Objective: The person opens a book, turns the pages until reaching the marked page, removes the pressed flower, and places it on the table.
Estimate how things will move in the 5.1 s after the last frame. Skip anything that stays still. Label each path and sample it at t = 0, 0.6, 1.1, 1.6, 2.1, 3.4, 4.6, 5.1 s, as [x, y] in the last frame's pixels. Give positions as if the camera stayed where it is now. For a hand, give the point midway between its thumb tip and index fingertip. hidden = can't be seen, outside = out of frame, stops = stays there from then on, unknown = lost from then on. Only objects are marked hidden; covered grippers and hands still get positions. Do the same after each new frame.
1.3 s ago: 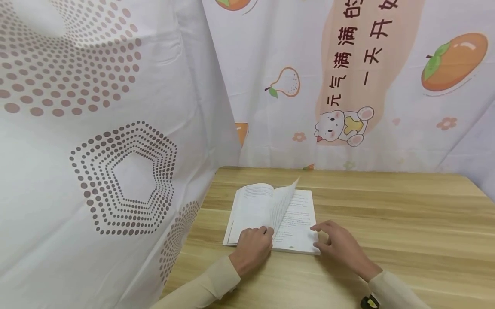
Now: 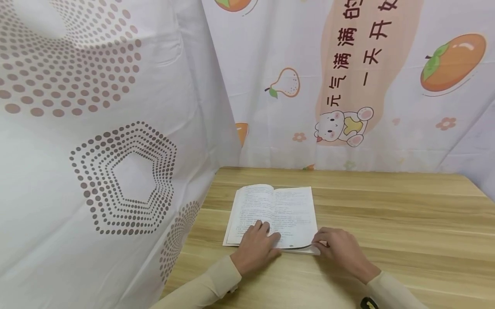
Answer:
left hand: [278, 248] [275, 245] [269, 240] [267, 237] [268, 239] [274, 244] [265, 239] [267, 243]
right hand: [314, 248] [312, 234] [312, 244] [313, 251] [313, 248] [307, 238] [314, 253] [314, 252]

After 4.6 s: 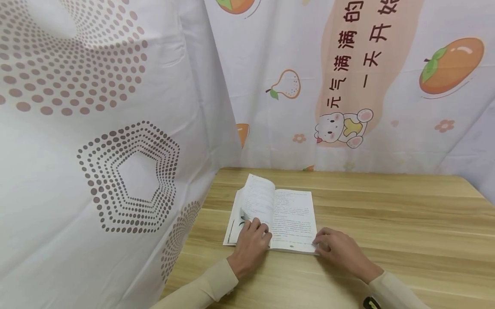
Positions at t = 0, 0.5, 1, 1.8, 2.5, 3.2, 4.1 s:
left hand: [266, 239] [268, 242] [274, 247] [277, 248] [269, 239] [266, 239] [276, 248]
right hand: [316, 252] [316, 251] [315, 247] [311, 243] [315, 238] [317, 252] [315, 247]

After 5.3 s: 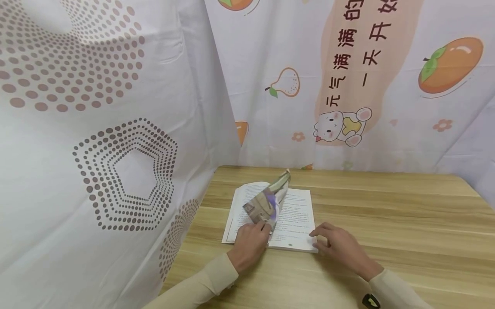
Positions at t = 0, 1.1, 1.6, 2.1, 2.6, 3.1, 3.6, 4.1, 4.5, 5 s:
left hand: [265, 234] [272, 246] [273, 249] [270, 243] [264, 226] [261, 235] [268, 243] [276, 248] [271, 240] [266, 233]
right hand: [312, 244] [314, 247] [310, 244] [313, 233] [313, 246] [314, 251] [313, 247] [311, 244] [311, 234] [311, 243]

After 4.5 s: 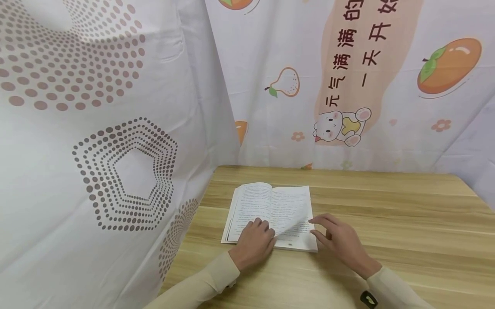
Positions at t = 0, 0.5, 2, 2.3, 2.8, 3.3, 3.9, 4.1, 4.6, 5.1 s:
right hand: [311, 233] [311, 242] [312, 245] [310, 243] [310, 231] [310, 243] stops

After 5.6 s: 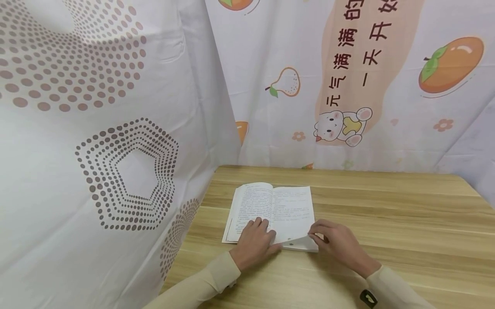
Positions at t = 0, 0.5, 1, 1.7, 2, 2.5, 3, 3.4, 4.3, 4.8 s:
left hand: [275, 246] [270, 237] [270, 234] [268, 239] [270, 240] [275, 247] [274, 242] [267, 234] stops
right hand: [309, 239] [314, 230] [313, 241] [314, 250] [314, 246] [312, 245] [310, 237] [314, 234] [314, 250] [313, 247]

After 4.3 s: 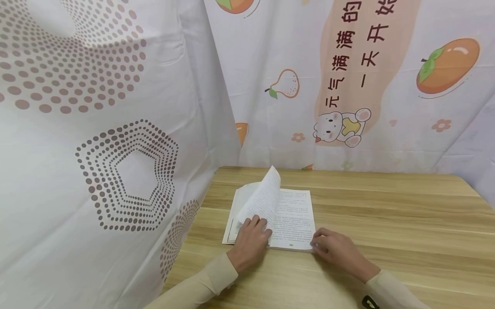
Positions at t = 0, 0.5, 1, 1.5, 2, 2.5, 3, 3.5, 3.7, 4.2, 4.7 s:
left hand: [263, 237] [267, 237] [268, 241] [272, 246] [268, 232] [272, 235] [267, 238] [270, 240] [272, 244] [275, 247] [274, 243]
right hand: [313, 251] [312, 248] [312, 248] [308, 241] [311, 234] [311, 244] [311, 250] [312, 246] [313, 247] [311, 245] [311, 239]

